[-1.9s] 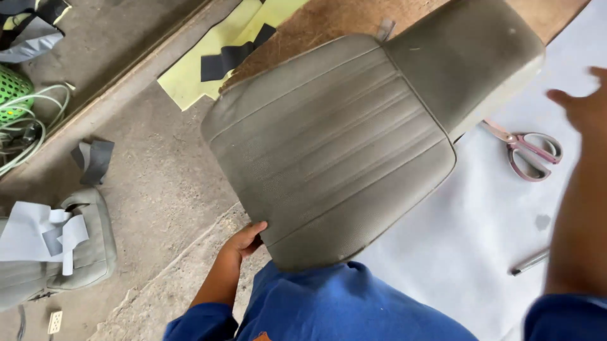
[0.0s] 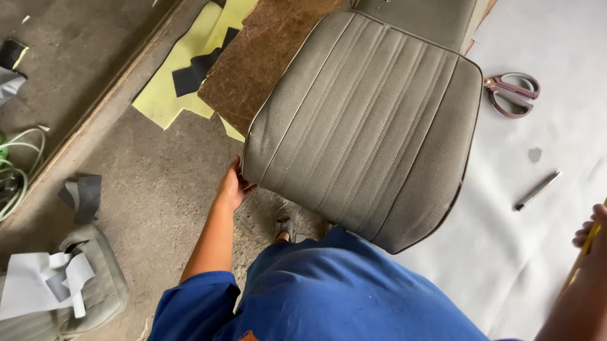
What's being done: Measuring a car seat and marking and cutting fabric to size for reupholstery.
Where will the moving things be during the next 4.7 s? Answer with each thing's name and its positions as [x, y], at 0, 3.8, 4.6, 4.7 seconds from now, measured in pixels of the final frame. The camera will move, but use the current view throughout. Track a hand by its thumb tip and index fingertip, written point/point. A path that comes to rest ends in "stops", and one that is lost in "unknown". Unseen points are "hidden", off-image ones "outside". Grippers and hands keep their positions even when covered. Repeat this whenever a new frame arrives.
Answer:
long yellow ruler: [586, 248] [455, 188] stops
left hand: [238, 156]/[254, 160] [326, 145]/[324, 119] stops
right hand: [594, 208]/[590, 222] [529, 239]/[526, 209] [499, 218]/[502, 199] [500, 217]/[503, 198]

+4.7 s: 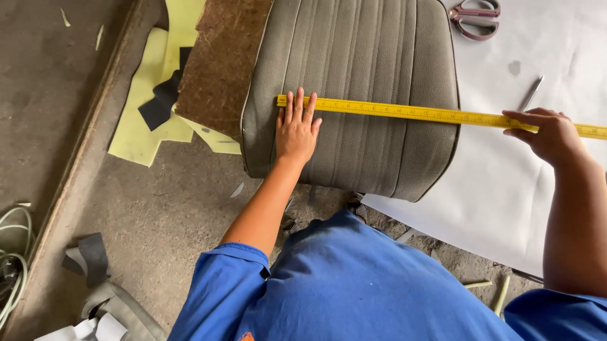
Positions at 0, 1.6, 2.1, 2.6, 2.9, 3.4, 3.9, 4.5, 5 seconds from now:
grey car seat backrest with headrest: [353, 83] outside outside outside [440, 44] [449, 74] stops
long yellow ruler: [459, 117] hidden hidden outside [486, 95] [438, 125] [429, 129] [425, 132] [429, 127]
left hand: [321, 119]/[314, 93] [345, 54]/[337, 35] outside [388, 20]/outside [382, 152]/[402, 148] [401, 79]/[408, 52] [408, 75]/[402, 54] [405, 75]/[399, 55] [406, 75]/[401, 46]

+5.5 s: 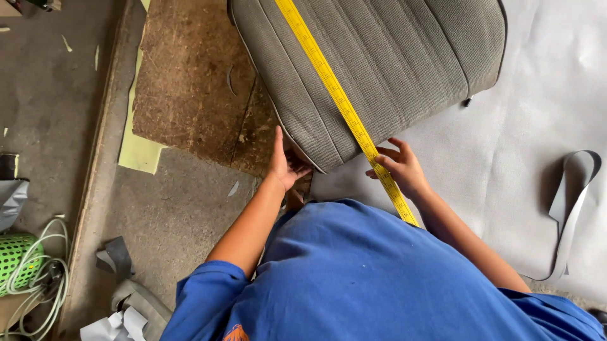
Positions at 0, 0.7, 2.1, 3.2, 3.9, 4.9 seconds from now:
grey car seat backrest with headrest: [375, 57] outside outside [266, 42] [243, 36] [192, 16]
long yellow ruler: [351, 116] [441, 16] outside [447, 62] [490, 99] hidden
left hand: [273, 123]/[292, 146] outside [114, 45]/[152, 37] [270, 210]/[271, 219] [266, 112]/[277, 121] [260, 65]/[253, 41]
right hand: [373, 159]/[388, 139] outside outside [452, 114]/[473, 98] [530, 184]/[554, 169] unknown

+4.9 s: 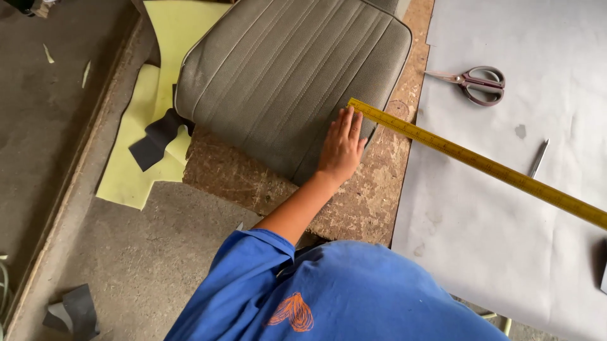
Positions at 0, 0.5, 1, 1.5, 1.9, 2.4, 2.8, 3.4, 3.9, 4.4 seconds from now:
long yellow ruler: hidden hidden [486, 189] [488, 185] [499, 180] [540, 264] [532, 262] [516, 264] [515, 261] [525, 262]
large light grey fabric sheet: [512, 152] [512, 152] [512, 152] [512, 152] [512, 152] [512, 152] [545, 206] [558, 210] outside outside
black and silver pen: [540, 159] [540, 159] [540, 159] [540, 159] [540, 159] [540, 159] [540, 159] [540, 159] [540, 159] [550, 231]
left hand: [364, 135]/[361, 113] [369, 139]/[356, 112] [369, 139]/[354, 113] [368, 139]/[353, 112] [361, 136]/[361, 116] [402, 227]/[386, 209] [400, 206]/[399, 204] [362, 210]/[363, 202] stops

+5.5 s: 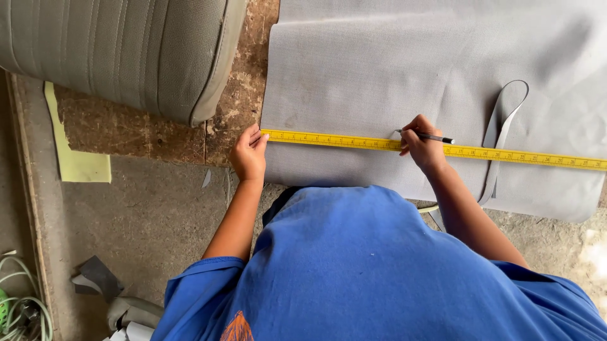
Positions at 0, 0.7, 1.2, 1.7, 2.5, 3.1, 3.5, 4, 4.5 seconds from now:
long yellow ruler: [441, 150] [437, 149] [449, 136] [462, 54] [457, 44] [470, 22] [460, 23] [468, 29] [480, 44]
large light grey fabric sheet: [436, 85] [436, 85] [458, 66] [448, 61] stops
black and silver pen: [426, 135] [460, 138] [533, 159] [561, 77] [544, 59] [453, 8] [456, 5] [510, 23] [602, 49]
left hand: [266, 136]/[255, 125] [304, 165]/[304, 149] [325, 194]/[335, 190] [331, 201]/[331, 195] [279, 16]/[275, 9] [283, 13]/outside [280, 14]/outside [282, 44]/[263, 20] [397, 149]/[403, 141]
right hand: [403, 131]/[401, 130] [438, 124]/[438, 120] [514, 154]/[517, 139] [540, 76]/[543, 59] [547, 56]/[531, 41] [429, 10]/[424, 10] [435, 4]/[429, 5] [493, 5]/[488, 9] [540, 74]/[550, 54]

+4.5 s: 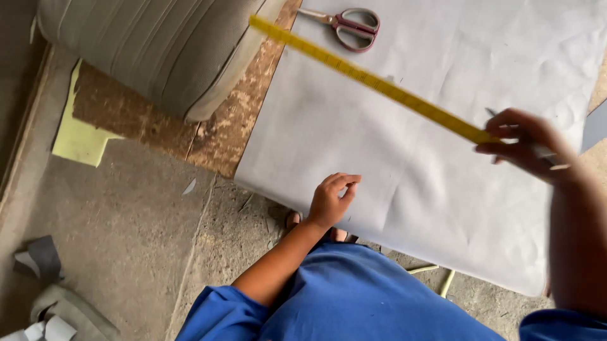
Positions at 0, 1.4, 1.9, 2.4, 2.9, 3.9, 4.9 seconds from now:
long yellow ruler: [436, 115] [334, 212] [334, 215] [322, 228] [324, 216] [350, 172] [305, 131]
large light grey fabric sheet: [427, 123] [427, 123] [399, 156] [384, 185] [390, 181] [404, 136] [407, 93]
black and silver pen: [526, 140] [344, 217] [344, 218] [339, 209] [347, 185] [425, 25] hidden
maroon-handled scissors: [346, 27] [346, 27] [346, 27] [346, 27] [346, 27] [346, 27] [479, 34]
left hand: [354, 185]/[361, 179] [300, 216]/[308, 212] [313, 241]/[312, 247] [304, 278]/[301, 271] [301, 275]/[300, 272] [299, 296]/[300, 290] [228, 268]/[230, 271]
right hand: [480, 150]/[489, 136] [326, 217]/[330, 202] [325, 223]/[331, 206] [323, 216]/[326, 197] [332, 191]/[335, 175] [409, 23]/[407, 27] [459, 45]/[493, 35]

